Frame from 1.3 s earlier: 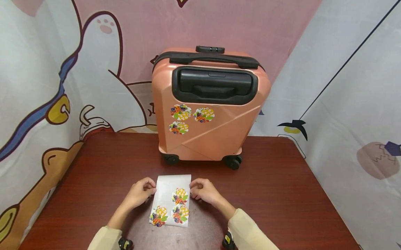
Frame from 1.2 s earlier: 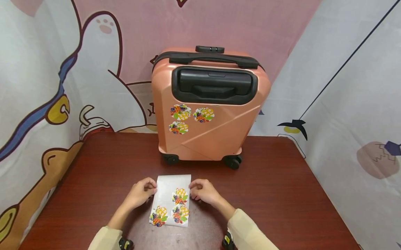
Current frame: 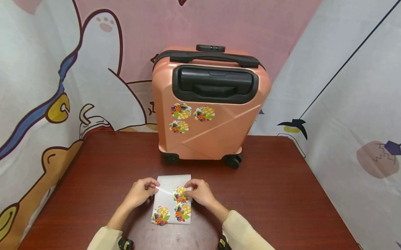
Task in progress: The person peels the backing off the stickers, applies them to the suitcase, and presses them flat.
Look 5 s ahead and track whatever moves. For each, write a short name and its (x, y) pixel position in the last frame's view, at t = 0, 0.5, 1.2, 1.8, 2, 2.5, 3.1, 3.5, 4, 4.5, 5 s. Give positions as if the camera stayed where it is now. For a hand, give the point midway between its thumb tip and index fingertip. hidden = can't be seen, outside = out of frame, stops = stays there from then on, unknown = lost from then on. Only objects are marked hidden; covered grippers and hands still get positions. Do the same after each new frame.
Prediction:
colorful fruit sticker: (181, 194) (182, 195) (180, 198) (179, 200) (179, 200) (181, 197) (182, 191) (183, 188) (185, 186) (188, 179) (193, 168)
left hand: (162, 188) (163, 189) (162, 190) (161, 190) (161, 191) (158, 187) (165, 183) (176, 185) (181, 186) (184, 180) (189, 168)
right hand: (188, 191) (190, 191) (189, 194) (189, 197) (190, 197) (192, 195) (193, 190) (194, 187) (195, 185) (199, 178) (203, 167)

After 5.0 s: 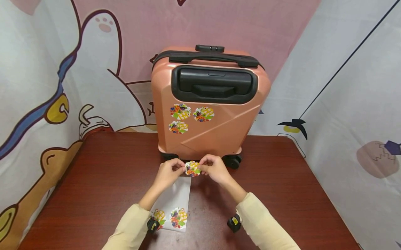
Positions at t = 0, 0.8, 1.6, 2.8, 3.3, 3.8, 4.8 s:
colorful fruit sticker: (193, 169) (200, 153) (204, 145) (205, 142) stops
left hand: (189, 169) (196, 153) (200, 143) (201, 140) (201, 140) (201, 140) (200, 143)
right hand: (203, 167) (210, 152) (215, 143) (216, 140) (216, 139) (217, 139) (211, 146)

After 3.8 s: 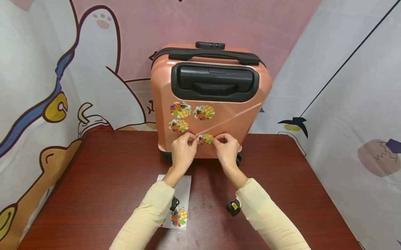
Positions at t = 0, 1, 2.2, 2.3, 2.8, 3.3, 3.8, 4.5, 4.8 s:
right hand: (217, 138) (211, 144) (208, 137) (208, 136) (208, 148) (210, 137) (213, 142) (216, 144) (215, 146)

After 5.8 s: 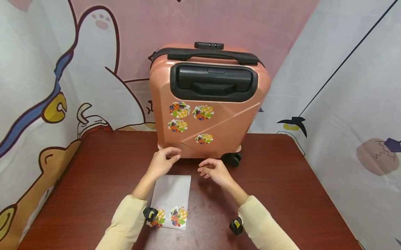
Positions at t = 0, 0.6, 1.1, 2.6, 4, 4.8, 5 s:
white sticker backing sheet: (170, 201) (170, 201) (170, 201) (171, 197) (170, 195) (173, 191) (174, 190)
colorful fruit sticker: (157, 218) (157, 218) (157, 218) (156, 215) (159, 213) (162, 205) (161, 202)
left hand: (185, 154) (171, 167) (160, 183) (159, 203) (159, 205) (162, 198) (162, 197)
right hand: (204, 168) (197, 186) (195, 193) (192, 197) (190, 202) (192, 198) (192, 196)

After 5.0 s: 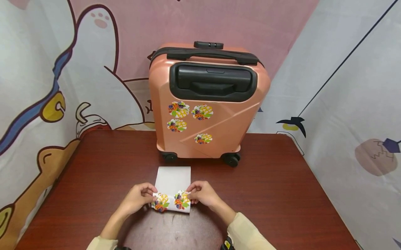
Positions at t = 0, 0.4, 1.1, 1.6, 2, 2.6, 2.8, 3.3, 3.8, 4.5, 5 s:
colorful fruit sticker: (160, 202) (161, 199) (160, 199) (161, 200) (161, 200) (163, 201) (163, 201) (164, 202) (163, 205) (165, 206) (170, 199)
right hand: (191, 196) (192, 195) (193, 191) (180, 196) (177, 197) (176, 199) (175, 200) (175, 200) (175, 203) (176, 203) (181, 195)

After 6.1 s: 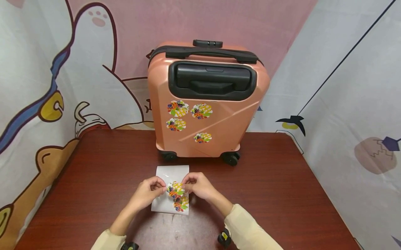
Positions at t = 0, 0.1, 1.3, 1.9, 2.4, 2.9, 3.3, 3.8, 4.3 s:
colorful fruit sticker: (175, 190) (175, 189) (187, 175) (196, 162) (202, 153) (207, 147) (212, 142) (218, 137) (223, 134)
left hand: (170, 190) (170, 189) (183, 175) (192, 162) (199, 153) (204, 146) (210, 142) (216, 136) (220, 132)
right hand: (186, 188) (187, 187) (197, 173) (207, 161) (213, 152) (218, 145) (223, 140) (230, 135) (235, 131)

